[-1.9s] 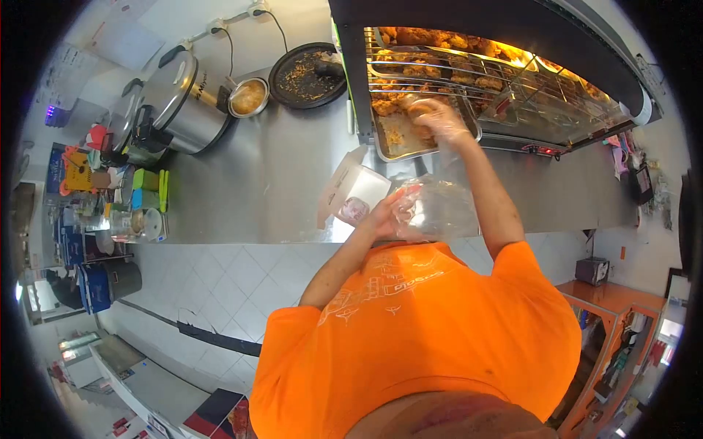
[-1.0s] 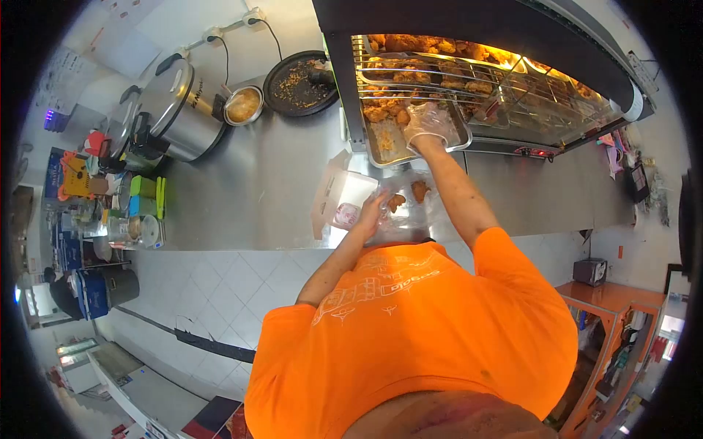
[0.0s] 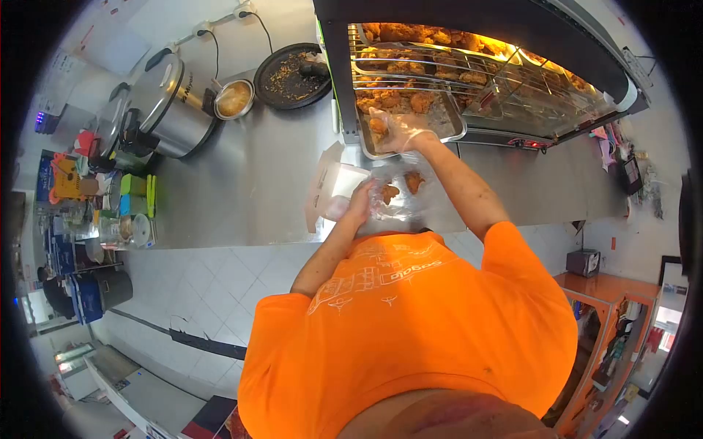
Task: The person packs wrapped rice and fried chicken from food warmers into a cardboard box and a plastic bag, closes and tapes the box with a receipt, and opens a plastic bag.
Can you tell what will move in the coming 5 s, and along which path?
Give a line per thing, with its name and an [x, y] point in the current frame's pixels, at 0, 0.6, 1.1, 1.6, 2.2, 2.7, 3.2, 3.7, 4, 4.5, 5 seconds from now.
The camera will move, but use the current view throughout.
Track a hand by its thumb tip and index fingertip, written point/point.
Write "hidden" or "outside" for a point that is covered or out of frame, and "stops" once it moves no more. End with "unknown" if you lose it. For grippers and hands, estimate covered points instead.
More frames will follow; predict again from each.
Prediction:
clear plastic bag: [400, 198] [388, 196] [401, 194] [400, 196] [401, 196] [397, 195] [387, 197] [387, 198] [378, 196] [381, 204] [384, 203]
handful of fried chicken: [379, 125] [402, 164] [402, 194] [401, 195] [402, 195] [398, 193] hidden hidden hidden hidden hidden
handful of fried chicken: [421, 102] [421, 102] [412, 98] [406, 95] [385, 103] [400, 137] hidden hidden hidden hidden hidden
left hand: [376, 179]/[385, 179] [367, 177]/[379, 175] [371, 177]/[376, 177] [369, 185]/[374, 182] [373, 183]/[380, 185] [365, 177]/[373, 176] [356, 174]/[364, 170] [352, 190]/[355, 186] [345, 182]/[351, 178] [342, 175]/[347, 173] [349, 176]/[354, 177]
right hand: [384, 146]/[377, 114] [397, 176]/[399, 143] [412, 107]/[423, 88] [404, 104]/[414, 87] [382, 106]/[394, 91] [403, 157]/[400, 137] [388, 152]/[382, 143] [377, 132]/[376, 120] [393, 185]/[395, 176] [434, 161]/[432, 164] [406, 203]/[408, 203]

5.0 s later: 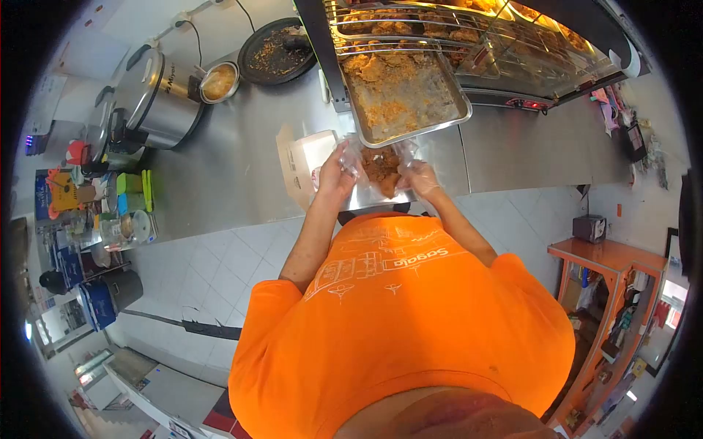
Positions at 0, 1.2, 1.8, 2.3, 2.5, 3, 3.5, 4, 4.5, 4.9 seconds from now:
clear plastic bag: [380, 168] [354, 176] [359, 174] [381, 166] [392, 165] [392, 166] [393, 167] [385, 170] stops
foil-lined metal tray: [404, 94] [413, 108] [429, 137] [473, 157] [485, 163] [496, 151] stops
handful of fried chicken: hidden hidden hidden hidden [472, 148] [482, 148] [507, 141] [422, 65] hidden hidden
left hand: [340, 143]/[346, 144] [322, 164]/[330, 157] [334, 148]/[342, 143] [330, 161]/[334, 154] [330, 160]/[333, 155] [332, 165]/[334, 158] [332, 153]/[335, 148] [341, 152]/[344, 146] [337, 153]/[343, 147] [345, 151]/[352, 147]
right hand: [403, 167]/[405, 168] [447, 149]/[444, 151] [476, 182]/[471, 178] [535, 172]/[527, 170] [539, 149]/[533, 153] [498, 145]/[501, 128] [522, 135]/[514, 132] [429, 55]/[426, 44] [344, 24]/[356, 10] [406, 75]/[410, 70]

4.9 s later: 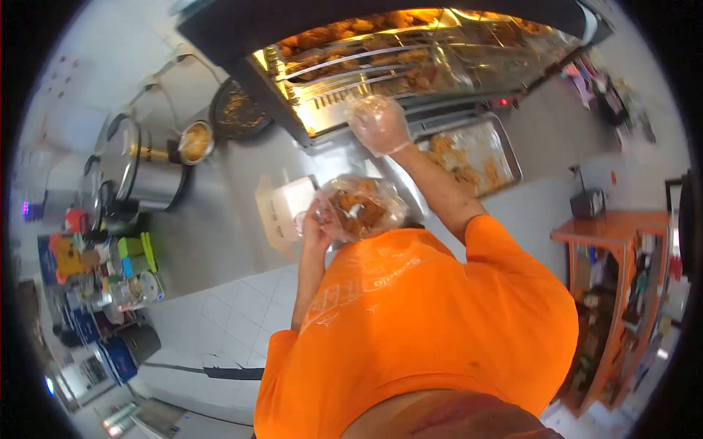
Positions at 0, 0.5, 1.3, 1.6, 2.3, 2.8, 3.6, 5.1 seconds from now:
handful of fried chicken: [440, 148] [432, 160] [357, 70] hidden hidden hidden hidden hidden
handful of fried chicken: hidden [437, 185] hidden hidden hidden [442, 181] [443, 173] [394, 62]
left hand: [318, 201]/[324, 195] [319, 200]/[324, 194] [326, 207]/[332, 199] [328, 215]/[334, 208] [331, 213]/[337, 208] [330, 214]/[337, 209] [338, 213]/[343, 207] [329, 212]/[334, 207]
right hand: [358, 116]/[362, 109] [427, 161]/[436, 137] [341, 81]/[363, 58] [330, 61]/[335, 54] [374, 111]/[374, 89] [455, 200]/[454, 170] [445, 192]/[435, 173] [380, 57]/[392, 40]

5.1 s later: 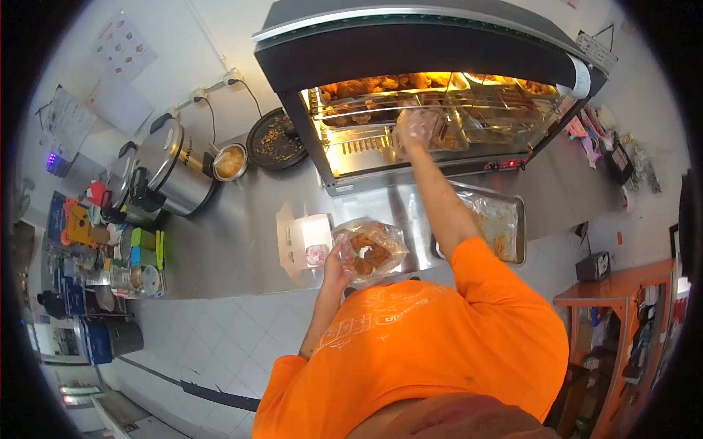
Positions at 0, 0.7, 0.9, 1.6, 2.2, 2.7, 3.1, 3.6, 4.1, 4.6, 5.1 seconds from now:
fried chicken piece: hidden hidden hidden [453, 245] [424, 178] [383, 117] hidden hidden hidden hidden hidden
right hand: [401, 112]/[413, 98] [409, 104]/[421, 97] [407, 106]/[417, 98] [454, 234]/[473, 219] [424, 191]/[435, 166] [378, 124]/[394, 106] [381, 110]/[398, 95] [379, 111]/[386, 100] [381, 101]/[400, 97] [394, 109]/[412, 105] [389, 102]/[409, 104]

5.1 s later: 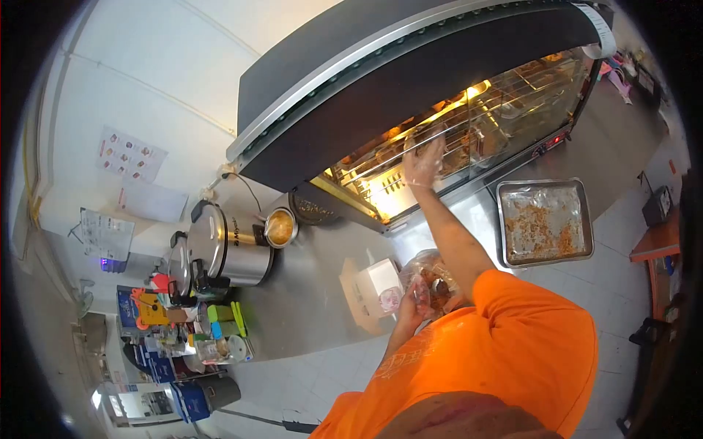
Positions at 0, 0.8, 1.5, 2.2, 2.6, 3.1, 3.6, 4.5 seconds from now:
clear plastic bag: [432, 281] [432, 286] [440, 283] [458, 287] [457, 298] [482, 336] [658, 349] [622, 199]
sliding glass warmer door: [522, 108] [522, 108] [522, 108] [524, 113] [460, 139] [417, 154] [400, 140] [400, 140]
left hand: [415, 282]/[421, 280] [417, 289]/[423, 284] [418, 291]/[423, 290] [409, 300]/[414, 289] [401, 323]/[403, 307] [421, 352]/[434, 315] [647, 357]/[658, 327] [621, 207]/[622, 207]
right hand: [411, 138]/[433, 129] [397, 134]/[408, 125] [394, 172]/[409, 149] [485, 163]/[488, 150] [435, 186]/[440, 175] [412, 238]/[399, 207] [647, 317]/[646, 315] [651, 316]/[650, 318]

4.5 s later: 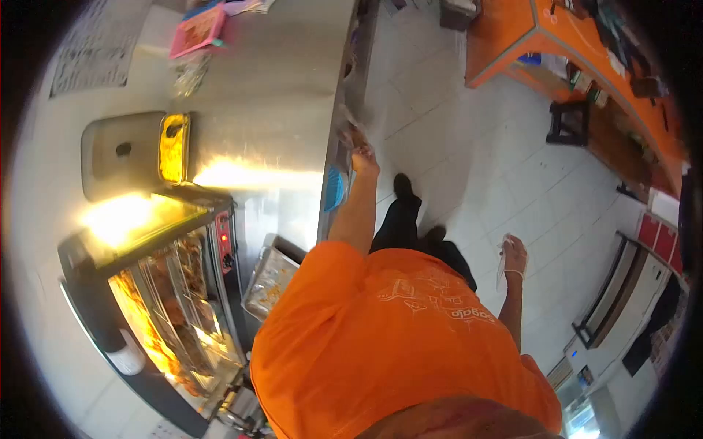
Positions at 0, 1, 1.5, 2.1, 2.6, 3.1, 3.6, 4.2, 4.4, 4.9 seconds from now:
clear plastic bag: [353, 134] [333, 104] [326, 116] [322, 122] [322, 118] [311, 136] [327, 105] hidden hidden hidden
left hand: [358, 146]/[361, 142] [325, 92]/[318, 94] [313, 91]/[306, 92] [315, 126]/[309, 127] [318, 134]/[307, 136] [303, 146]/[301, 148] [317, 120]/[314, 121] [409, 159]/[404, 157] [411, 176]/[404, 171] [378, 338]/[372, 332]
right hand: [502, 242]/[507, 235] [402, 119]/[405, 120] [418, 118]/[421, 119] [410, 125]/[410, 127] [409, 138]/[409, 136] [390, 131]/[387, 133] [340, 130]/[336, 124] [410, 110]/[407, 116] [368, 141]/[365, 114] [258, 269]/[254, 256]

